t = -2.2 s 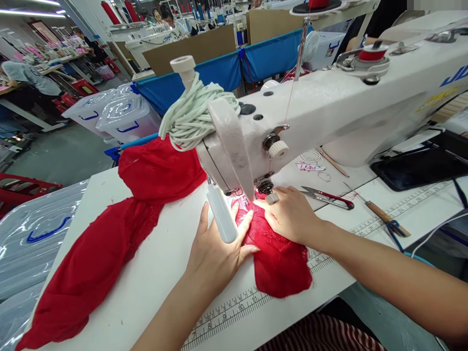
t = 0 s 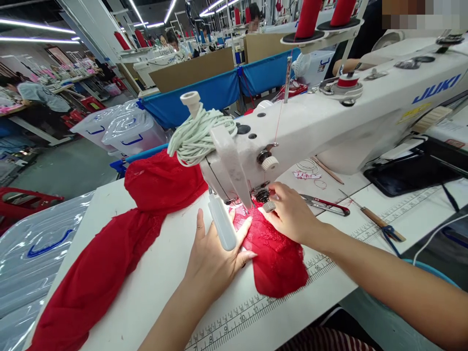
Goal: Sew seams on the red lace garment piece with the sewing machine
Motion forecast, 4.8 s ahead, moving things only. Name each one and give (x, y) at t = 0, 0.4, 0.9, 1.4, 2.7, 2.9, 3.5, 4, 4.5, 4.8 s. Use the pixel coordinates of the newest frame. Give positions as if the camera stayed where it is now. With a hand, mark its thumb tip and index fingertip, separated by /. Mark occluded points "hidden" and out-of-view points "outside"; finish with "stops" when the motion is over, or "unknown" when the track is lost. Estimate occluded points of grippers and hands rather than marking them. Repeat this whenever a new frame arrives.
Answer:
red lace garment piece: (275, 254) (275, 253) (274, 252) (274, 252) (275, 254) (274, 254) (285, 264) (289, 287) (279, 284) (287, 280)
left hand: (254, 250)/(250, 221) (254, 251)/(250, 221) (254, 251)/(249, 222) (255, 252)/(250, 221) (254, 252)/(251, 222) (253, 253)/(251, 222) (265, 268)/(246, 254) (228, 292)/(245, 319) (233, 264)/(232, 257) (251, 255)/(253, 248)
right hand: (264, 206)/(259, 202) (263, 199)/(266, 205) (264, 197)/(265, 204) (264, 191)/(270, 206) (259, 207)/(262, 207) (259, 207)/(259, 202) (263, 241)/(268, 234) (268, 248)/(269, 253) (275, 242)/(265, 244) (276, 236)/(272, 238)

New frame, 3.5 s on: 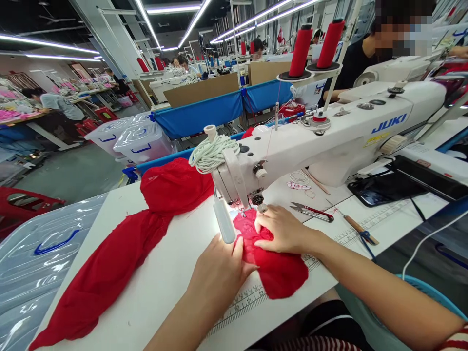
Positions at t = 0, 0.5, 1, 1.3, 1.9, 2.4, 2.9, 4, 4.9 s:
red lace garment piece: (275, 259) (275, 271) (268, 270) (275, 267) (273, 260) (273, 259) (271, 263) (268, 264) (267, 262)
left hand: (257, 261)/(243, 250) (227, 273)/(239, 301) (231, 252)/(230, 248) (246, 244)/(248, 241) (244, 236)/(245, 244) (242, 236)/(242, 244) (249, 240)/(248, 249) (246, 237)/(242, 251) (244, 239)/(241, 246)
right hand: (257, 240)/(262, 234) (260, 241)/(261, 244) (266, 238)/(258, 238) (268, 233)/(264, 234) (276, 222)/(266, 226) (277, 221)/(268, 225) (260, 236)/(256, 230) (262, 236)/(252, 227) (267, 232)/(254, 230)

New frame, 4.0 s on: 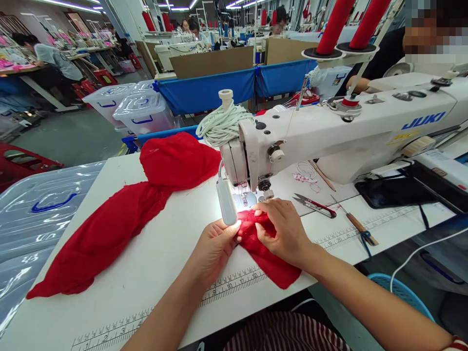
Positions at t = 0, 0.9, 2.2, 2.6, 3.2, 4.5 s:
red-handled thread snips: (315, 206) (315, 206) (315, 206) (315, 206) (315, 206) (254, 224)
right hand: (263, 222)/(254, 212) (268, 220)/(256, 216) (260, 238)/(253, 226) (255, 216)/(253, 208) (255, 220)/(251, 221) (260, 226)/(256, 218)

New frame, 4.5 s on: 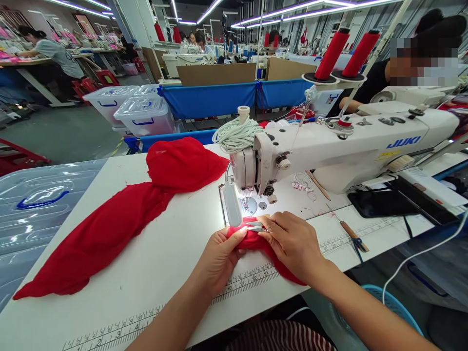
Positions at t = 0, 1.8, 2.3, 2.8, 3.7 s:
red lace garment piece: (266, 249) (259, 317) (172, 290) (93, 266) (179, 162)
red-handled thread snips: (257, 226) (308, 219) stops
right hand: (264, 228)/(258, 221) (253, 325)/(230, 317) unknown

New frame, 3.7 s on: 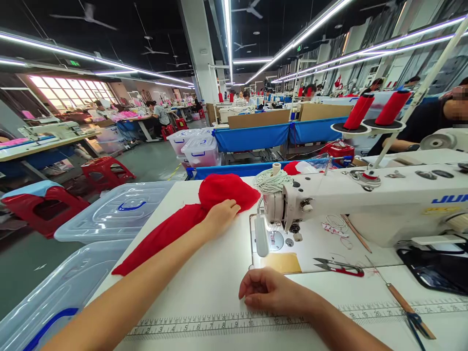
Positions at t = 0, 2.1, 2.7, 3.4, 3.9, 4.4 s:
red lace garment piece: hidden (112, 279) (233, 318) (263, 303) (269, 316) (295, 324)
left hand: (237, 211)/(238, 211) (123, 224)/(144, 213) (240, 254)/(245, 269) (264, 249)/(249, 259) (265, 283)/(263, 283) (267, 263)/(267, 259)

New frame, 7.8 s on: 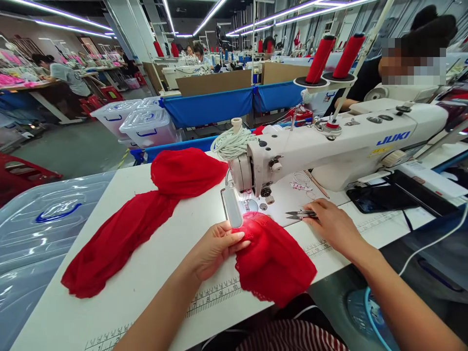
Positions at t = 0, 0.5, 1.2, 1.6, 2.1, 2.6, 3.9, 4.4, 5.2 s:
red lace garment piece: (272, 259) (272, 268) (266, 270) (264, 270) (265, 269) (262, 270) (256, 268) stops
red-handled thread snips: (303, 214) (288, 232) (270, 229) (260, 232) (271, 229) (279, 229) (259, 240) stops
left hand: (248, 233)/(237, 236) (258, 235)/(254, 251) (258, 237)/(262, 242) (255, 234)/(259, 238) (253, 233)/(245, 246) (249, 235)/(241, 235) (252, 234)/(247, 243) (251, 231)/(241, 244) (251, 232)/(243, 245)
right hand: (306, 217)/(304, 211) (283, 233)/(278, 230) (263, 232)/(260, 229) (264, 234)/(262, 234) (269, 229)/(263, 228) (267, 234)/(273, 237) (258, 244)/(257, 262) stops

